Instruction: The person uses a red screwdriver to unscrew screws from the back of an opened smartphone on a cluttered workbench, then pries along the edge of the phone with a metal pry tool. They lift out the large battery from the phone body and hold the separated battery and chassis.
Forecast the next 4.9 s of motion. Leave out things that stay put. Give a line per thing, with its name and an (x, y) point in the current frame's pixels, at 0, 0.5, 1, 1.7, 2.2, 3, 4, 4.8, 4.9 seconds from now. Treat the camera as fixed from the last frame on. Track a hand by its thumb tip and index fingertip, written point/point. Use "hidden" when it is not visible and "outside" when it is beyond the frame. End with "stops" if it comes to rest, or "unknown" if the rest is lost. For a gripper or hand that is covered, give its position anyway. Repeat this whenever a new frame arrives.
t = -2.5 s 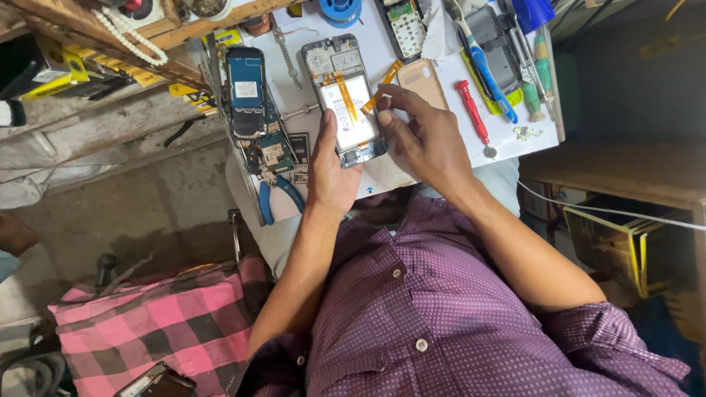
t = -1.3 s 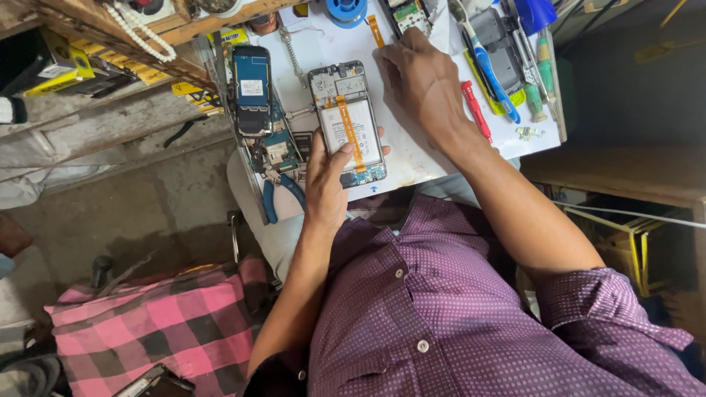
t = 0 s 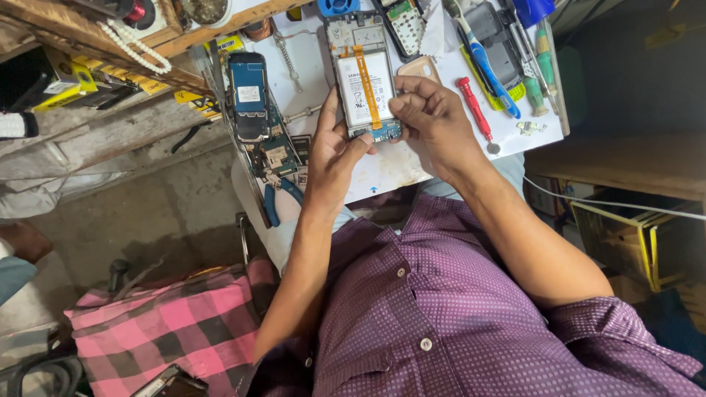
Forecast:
opened smartphone with white battery: (363, 79) (363, 79) (368, 81) (368, 82) (368, 81) (367, 81) (362, 86) (357, 99) (355, 101)
orange flex ribbon cable: (366, 86) (367, 86) (371, 89) (372, 89) (373, 88) (371, 89) (369, 89) (395, 71) (406, 57)
left hand: (369, 138)/(343, 83) (366, 134)/(336, 87) (364, 132)/(351, 94) (359, 133)/(359, 104) (361, 134)/(358, 104) (361, 134)/(357, 106) (355, 133)/(354, 103) (349, 151)/(345, 120) (346, 154)/(341, 122)
right hand: (395, 102)/(389, 83) (397, 106)/(398, 85) (388, 133)/(379, 118) (383, 141)/(378, 124) (384, 147)/(377, 124) (382, 144)/(377, 126) (380, 138)/(374, 122) (378, 111)/(380, 92) (384, 104)/(385, 89)

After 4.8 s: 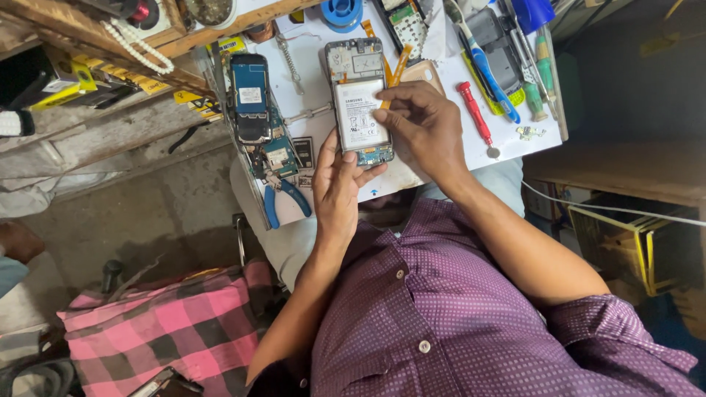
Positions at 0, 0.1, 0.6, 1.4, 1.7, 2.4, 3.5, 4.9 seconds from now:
opened smartphone with white battery: (359, 103) (357, 104) (334, 116) (370, 79) (387, 79) (362, 84) (374, 94) (381, 99)
orange flex ribbon cable: (397, 75) (408, 62) (391, 39) hidden hidden hidden hidden hidden
left hand: (350, 153)/(347, 123) (347, 157)/(342, 125) (329, 168)/(322, 136) (360, 140)/(353, 103) (367, 132)/(365, 102) (354, 134)/(342, 98) (385, 283)/(389, 293) outside
right hand: (379, 114)/(382, 95) (386, 107)/(386, 92) (390, 79)/(386, 65) (401, 107)/(398, 70) (411, 102)/(409, 69) (389, 106)/(384, 65) (402, 128)/(405, 84) (410, 134)/(411, 91)

